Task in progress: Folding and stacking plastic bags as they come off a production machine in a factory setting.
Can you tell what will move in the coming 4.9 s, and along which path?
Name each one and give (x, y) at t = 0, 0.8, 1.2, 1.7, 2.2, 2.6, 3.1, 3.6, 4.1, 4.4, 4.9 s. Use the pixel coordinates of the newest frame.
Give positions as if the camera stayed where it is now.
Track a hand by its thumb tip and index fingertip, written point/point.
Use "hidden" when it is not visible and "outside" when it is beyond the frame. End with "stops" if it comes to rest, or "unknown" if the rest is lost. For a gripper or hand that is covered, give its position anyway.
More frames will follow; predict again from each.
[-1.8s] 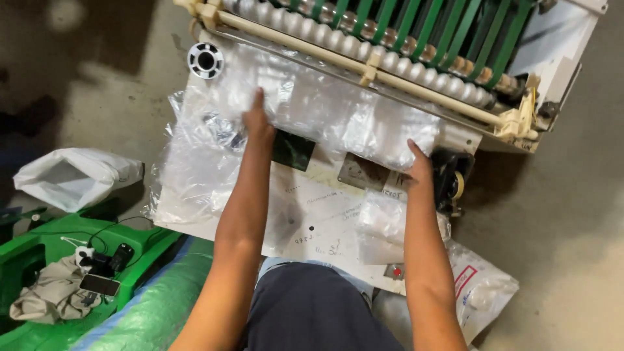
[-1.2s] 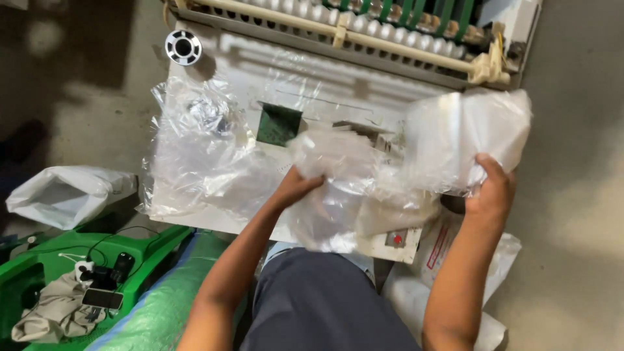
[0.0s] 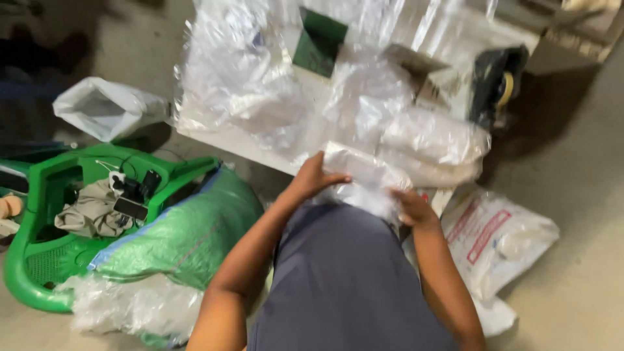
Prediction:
stack of clear plastic bags: (363, 178) (378, 149) (389, 149) (383, 148) (381, 143) (346, 146) (358, 153) (366, 170) (369, 165) (367, 171) (367, 171)
stack of clear plastic bags: (366, 99) (366, 99) (366, 99) (366, 99) (366, 99) (366, 99) (366, 99) (366, 99) (366, 99) (372, 108) (373, 179)
left hand: (354, 181)/(329, 163) (302, 119)/(296, 121) (299, 138)/(284, 124) (280, 127)/(278, 128) (280, 142)/(280, 138) (324, 138)/(323, 129) (339, 119)/(341, 122) (366, 157)/(367, 154) (342, 104)/(341, 92) (377, 112)/(352, 105) (343, 198)/(339, 143)
right hand: (390, 204)/(386, 183) (377, 149)/(386, 139) (380, 155)/(397, 143) (375, 152)/(394, 141) (375, 149)/(395, 138) (340, 154)/(351, 139) (360, 165)/(358, 148) (372, 151)/(368, 153) (399, 173)/(403, 163) (397, 188)/(398, 187) (371, 183)/(367, 186)

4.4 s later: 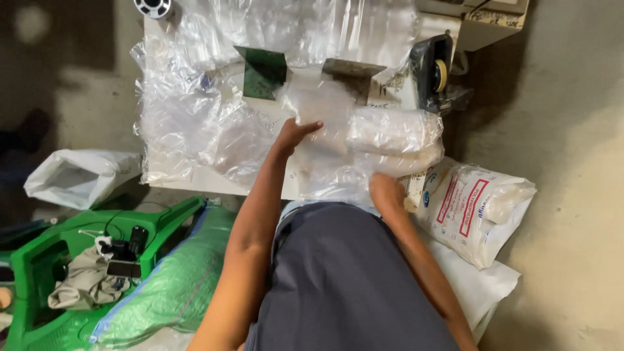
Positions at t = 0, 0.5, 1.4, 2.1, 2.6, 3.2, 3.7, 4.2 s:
stack of clear plastic bags: (339, 182) (339, 182) (340, 187) (322, 176) (322, 177) (357, 156) (349, 154) (328, 152)
stack of clear plastic bags: (322, 122) (337, 189) (365, 142) (316, 175) (315, 176) hidden hidden hidden
single clear plastic bag: hidden hidden hidden hidden (242, 148) (235, 137) (236, 141) (262, 162)
left hand: (331, 122)/(308, 120) (317, 211)/(302, 160) (322, 186)/(316, 177) (313, 182)/(310, 160) (314, 190)/(313, 167) (268, 160)/(257, 156) (268, 152)/(266, 151) (285, 147)/(291, 145)
right hand: (373, 185)/(375, 184) (342, 189)/(342, 191) (365, 156)/(381, 146) (321, 174)/(327, 158) (298, 179)/(331, 165) (373, 173)/(397, 164) (342, 183)/(369, 167) (338, 164)/(346, 148)

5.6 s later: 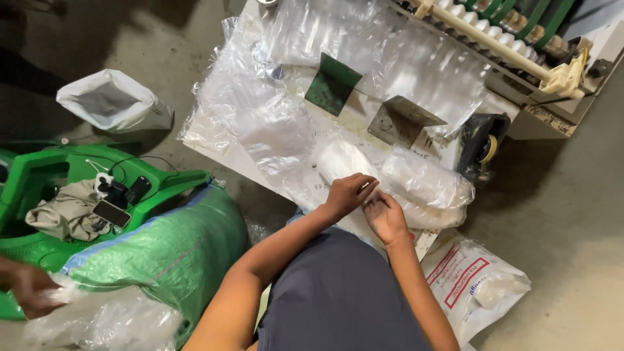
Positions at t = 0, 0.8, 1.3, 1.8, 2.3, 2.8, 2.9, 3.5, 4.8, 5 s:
wrapped pack of plastic bags: (426, 179) (426, 179) (426, 179) (426, 179) (426, 179) (426, 179) (426, 179) (426, 179) (428, 177) (412, 168)
stack of clear plastic bags: (349, 174) (349, 189) (342, 196) (339, 207) (345, 208) (360, 186) (359, 184) (357, 181) (344, 178) (349, 123)
left hand: (376, 184)/(374, 181) (344, 168)/(357, 154) (346, 182)/(343, 175) (346, 190)/(348, 180) (351, 192)/(345, 186) (363, 185)/(364, 181) (361, 183)/(363, 180) (365, 189)/(365, 185) (341, 162)/(327, 153) (341, 120)/(327, 98)
right hand: (381, 190)/(376, 193) (338, 188)/(350, 177) (351, 193)/(368, 162) (353, 192)/(357, 189) (354, 196)/(359, 185) (479, 163)/(475, 174) (480, 180)/(474, 190) (477, 195)/(472, 202) (415, 194)/(432, 202) (431, 182)/(436, 183)

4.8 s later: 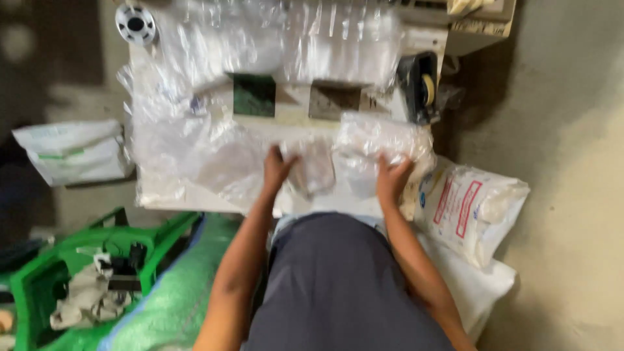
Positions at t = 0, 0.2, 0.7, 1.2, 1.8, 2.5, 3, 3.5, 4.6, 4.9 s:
wrapped pack of plastic bags: (383, 137) (365, 134) (331, 163) (329, 173) (322, 180) (329, 187) (332, 167) (335, 169) (280, 114) (280, 114)
stack of clear plastic bags: (309, 168) (287, 115) (282, 116) (282, 116) (282, 116) (282, 116) (282, 116) (282, 116) hidden hidden
stack of clear plastic bags: (346, 44) (346, 44) (346, 44) (346, 44) (346, 44) (346, 44) (346, 44) (346, 44) (343, 47) (361, 45)
stack of clear plastic bags: (229, 41) (229, 41) (229, 41) (229, 41) (229, 41) (229, 41) (229, 41) (229, 41) (225, 38) (184, 41)
left hand: (297, 155)/(282, 152) (278, 116)/(253, 102) (322, 163)/(315, 145) (327, 167)/(325, 163) (315, 162)/(317, 159) (328, 175)/(320, 170) (336, 172)/(335, 169) (350, 178)/(353, 177) (183, 37)/(202, 52) (169, 43)/(180, 48)
right hand: (380, 156)/(400, 155) (390, 137)/(396, 136) (314, 181)/(323, 153) (326, 185)/(341, 159) (320, 185)/(326, 170) (346, 161)/(347, 153) (431, 122)/(432, 132) (366, 161)/(365, 172) (388, 58)/(385, 66) (393, 59)/(419, 47)

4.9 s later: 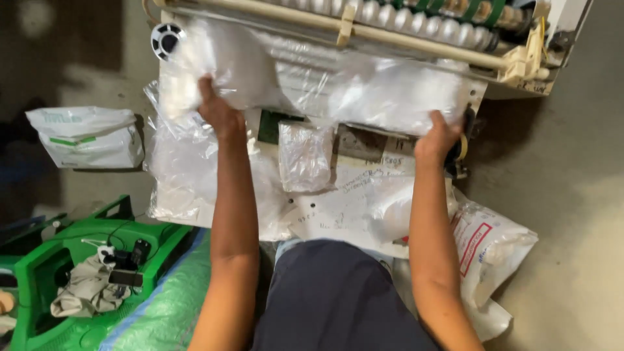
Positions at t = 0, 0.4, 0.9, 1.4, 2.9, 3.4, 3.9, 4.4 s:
stack of clear plastic bags: (402, 96) (521, 187) (424, 297) (410, 290) (375, 225) (345, 208) (367, 237) (360, 244)
stack of clear plastic bags: (222, 70) (355, 202) (373, 168) stops
left hand: (208, 75)/(217, 77) (348, 205)/(348, 200) (362, 246)/(361, 198) (404, 312)/(402, 258) (286, 193)/(262, 185) (328, 199)/(329, 202) (358, 222)/(357, 222) (387, 218)/(386, 213)
right hand: (431, 112)/(459, 102) (540, 203)/(564, 178) (440, 335)/(440, 316) (422, 280)/(406, 271) (365, 233)/(383, 209) (341, 225)/(351, 202) (354, 232)/(353, 222) (383, 230)/(380, 219)

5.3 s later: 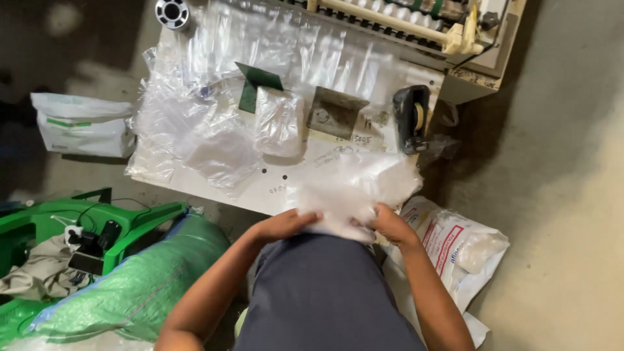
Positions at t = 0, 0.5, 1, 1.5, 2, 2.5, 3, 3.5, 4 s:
stack of clear plastic bags: (317, 195) (317, 195) (317, 195) (298, 187) (292, 188) (295, 182) (336, 179) (311, 195) (341, 200)
stack of clear plastic bags: (333, 210) (328, 203) (319, 171) (329, 152) (295, 182) (298, 178) hidden hidden hidden
single clear plastic bag: hidden hidden hidden hidden hidden (219, 156) (219, 153) (247, 172) (334, 195)
left hand: (323, 215)/(318, 217) (311, 208)/(290, 196) (317, 171)/(311, 164) (286, 204)/(285, 205) (293, 196)/(288, 177) (288, 192)/(274, 169) (242, 165)/(241, 171) (272, 180)/(274, 174) (316, 174)/(316, 176)
right hand: (357, 223)/(360, 200) (378, 190)/(344, 182) (323, 192)/(332, 175) (336, 177)/(345, 168) (298, 188)/(299, 183) (290, 192)/(304, 178) (344, 187)/(358, 176) (334, 196)/(348, 181) (348, 206)/(343, 201)

